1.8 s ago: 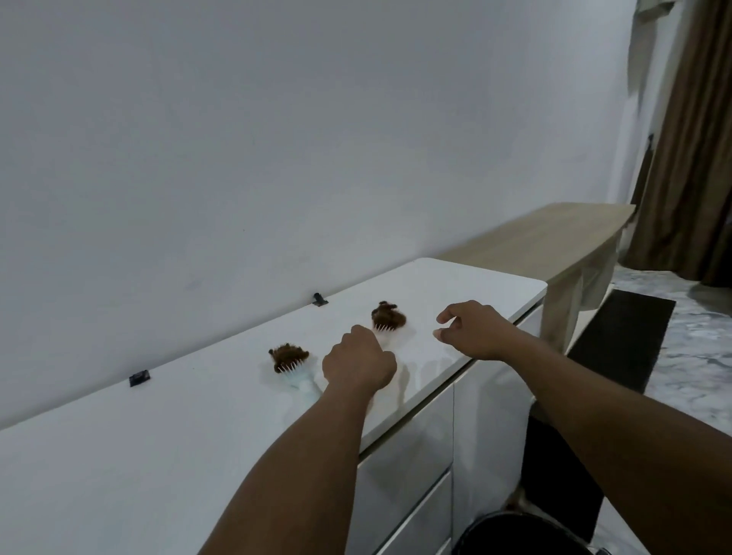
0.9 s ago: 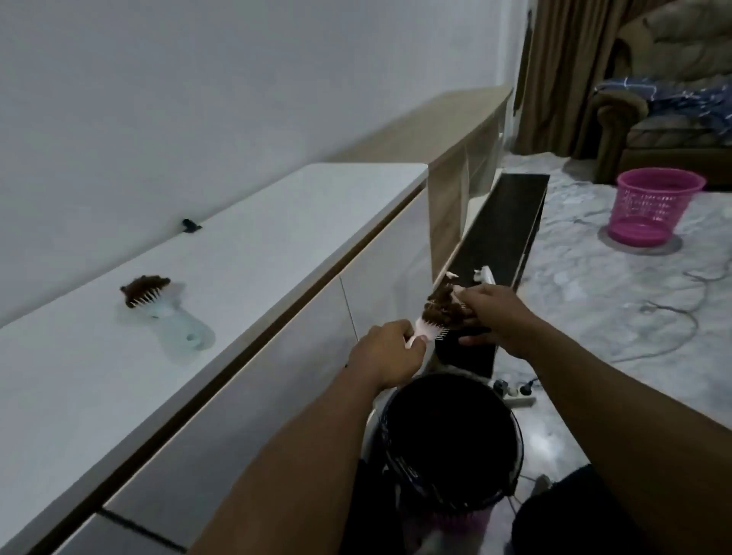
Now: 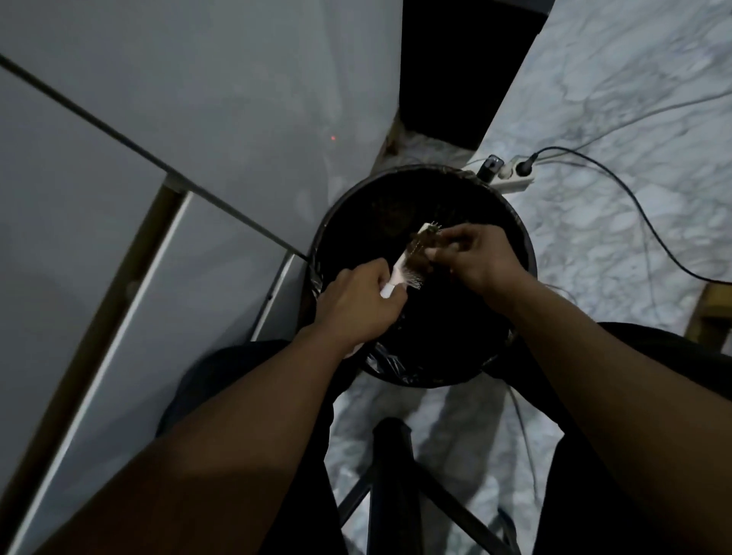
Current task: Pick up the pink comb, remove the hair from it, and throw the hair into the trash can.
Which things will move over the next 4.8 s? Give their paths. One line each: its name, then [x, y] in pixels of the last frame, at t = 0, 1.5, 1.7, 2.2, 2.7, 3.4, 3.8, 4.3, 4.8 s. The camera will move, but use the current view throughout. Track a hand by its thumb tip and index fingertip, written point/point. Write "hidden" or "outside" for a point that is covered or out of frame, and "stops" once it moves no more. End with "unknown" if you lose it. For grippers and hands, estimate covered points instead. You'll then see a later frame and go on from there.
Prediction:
pink hairbrush: [396, 278] [404, 260] [409, 250] [405, 243] [403, 243] [397, 239] [400, 242] [402, 250] [409, 245]
clump of brown hair: [421, 247] [430, 238] [435, 232] [432, 222] [433, 226] [436, 204] [468, 192] hidden hidden
left hand: [403, 282]/[381, 291] [413, 264]/[393, 263] [417, 256]/[397, 258] [412, 248]/[394, 255] [411, 245]/[394, 253] [404, 237]/[391, 250] [408, 239]/[395, 254] [409, 247]/[393, 254] [411, 240]/[403, 263]
right hand: [429, 253]/[437, 243] [418, 204]/[431, 215] [434, 207]/[439, 217] [430, 210]/[433, 209] [432, 214]/[430, 213] [415, 206]/[419, 200] [447, 211]/[450, 203] [444, 219]/[441, 222] [419, 214]/[426, 226]

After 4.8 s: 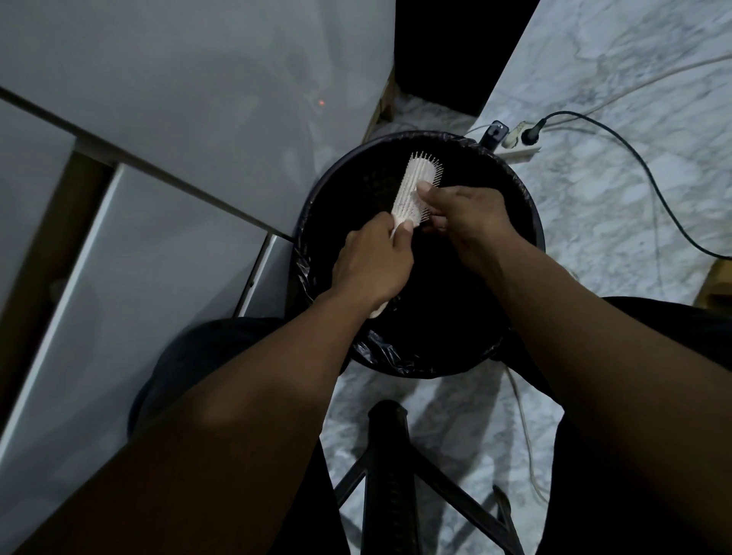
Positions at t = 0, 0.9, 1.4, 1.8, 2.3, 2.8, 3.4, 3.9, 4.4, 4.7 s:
pink hairbrush: [404, 223] [409, 235] [402, 232] [408, 230] [408, 234] [413, 240] [406, 246] [375, 264] hidden hidden
left hand: [407, 217]/[398, 243] [416, 231]/[402, 259] [409, 228]/[394, 250] [410, 219]/[399, 253] [412, 228]/[400, 254] [421, 235]/[405, 262] [412, 240]/[400, 262] [397, 276]/[367, 278] unknown
right hand: [415, 187]/[423, 201] [428, 172]/[432, 179] [419, 175]/[421, 212] [442, 183]/[437, 206] [441, 185]/[431, 220] [455, 169]/[457, 190] [485, 177]/[472, 203] [458, 246]/[458, 248] unknown

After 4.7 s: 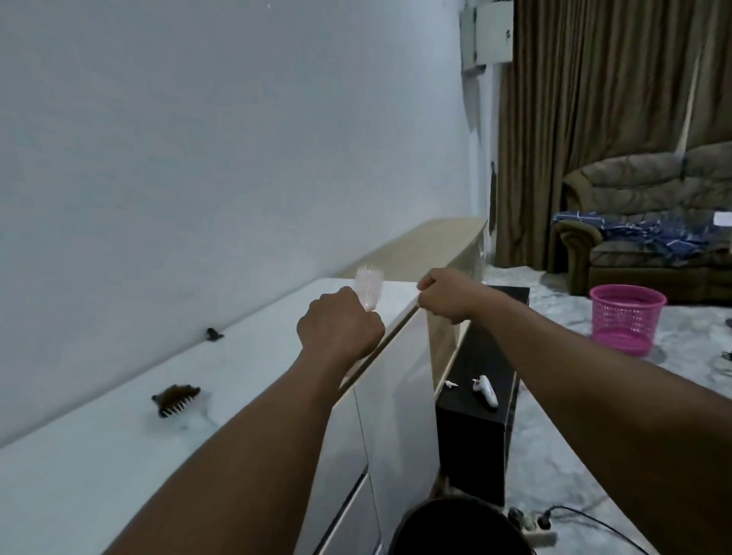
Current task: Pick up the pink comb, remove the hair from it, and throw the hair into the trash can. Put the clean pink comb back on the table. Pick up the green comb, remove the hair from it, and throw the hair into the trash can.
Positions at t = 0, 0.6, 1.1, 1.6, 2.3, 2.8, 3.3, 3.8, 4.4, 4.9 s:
pink hairbrush: [365, 302] [235, 348] [247, 385] [250, 393] [250, 393] [250, 393] [250, 393] hidden hidden hidden
mint green hairbrush: [194, 419] [194, 419] [194, 419] [234, 433] [229, 356] [393, 392] [447, 495] outside outside outside
clump of brown hair: [175, 397] [175, 397] [175, 397] [175, 397] [223, 302] [403, 345] [459, 452] [459, 530] [455, 534] [463, 529]
left hand: [366, 311]/[353, 308] [238, 361]/[231, 359] [249, 370]/[237, 373] [194, 412]/[179, 400] [227, 367]/[205, 374] [400, 401]/[388, 411] [455, 485]/[439, 493] [455, 554]/outside outside outside
right hand: [421, 300]/[417, 293] [291, 321]/[292, 315] [285, 347]/[286, 342] [252, 353]/[252, 350] [253, 325]/[263, 335] [404, 335]/[407, 346] [459, 452]/[462, 470] [465, 534]/[471, 541] [445, 526]/[456, 535] [446, 517]/[454, 521]

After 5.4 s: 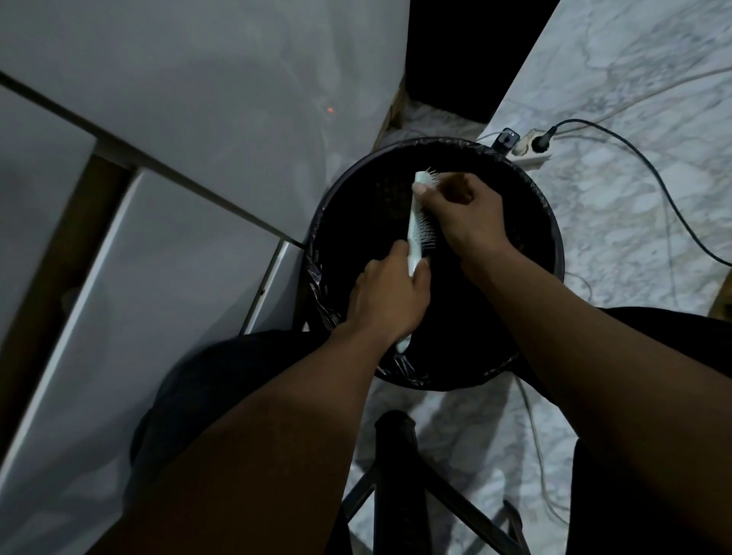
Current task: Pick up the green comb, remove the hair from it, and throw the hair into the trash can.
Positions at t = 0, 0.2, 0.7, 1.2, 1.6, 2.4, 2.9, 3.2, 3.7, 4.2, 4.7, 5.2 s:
mint green hairbrush: [415, 254] [414, 252] [407, 248] [411, 248] [406, 249] [409, 252] [398, 250] [412, 250] [420, 255] [407, 254] stops
left hand: [428, 255]/[414, 267] [429, 250]/[412, 266] [420, 244]/[409, 265] [423, 248]/[408, 268] [419, 245]/[408, 267] [420, 252]/[404, 263] [409, 245]/[402, 264] [423, 246]/[422, 270] [427, 251]/[422, 283] [416, 251]/[410, 273] [419, 253]/[405, 271] [419, 251]/[411, 276]
right hand: [417, 179]/[425, 188] [436, 184]/[439, 194] [421, 196]/[427, 199] [425, 194]/[431, 197] [416, 205]/[422, 199] [435, 201]/[434, 202] [426, 187]/[431, 210] [423, 199]/[436, 216] [433, 185]/[442, 182] [400, 217]/[421, 187] [457, 169]/[442, 207] [436, 204]/[431, 230]

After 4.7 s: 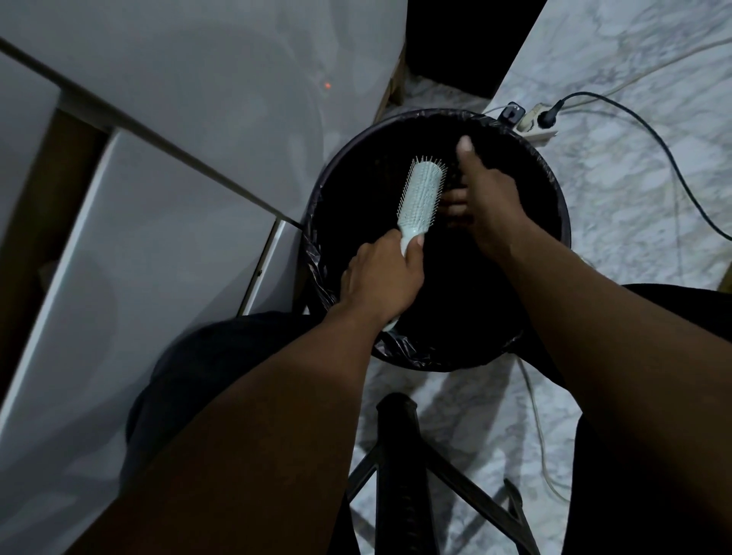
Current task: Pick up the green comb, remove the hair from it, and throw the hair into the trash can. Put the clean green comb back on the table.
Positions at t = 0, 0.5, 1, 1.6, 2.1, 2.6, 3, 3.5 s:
mint green hairbrush: [409, 236] [412, 234] [388, 245] hidden hidden hidden hidden hidden
left hand: [420, 231]/[406, 250] [420, 229]/[412, 255] [420, 247]/[387, 261] unknown
right hand: [460, 142]/[444, 183] [437, 180]/[432, 207] [437, 219]/[445, 198] unknown

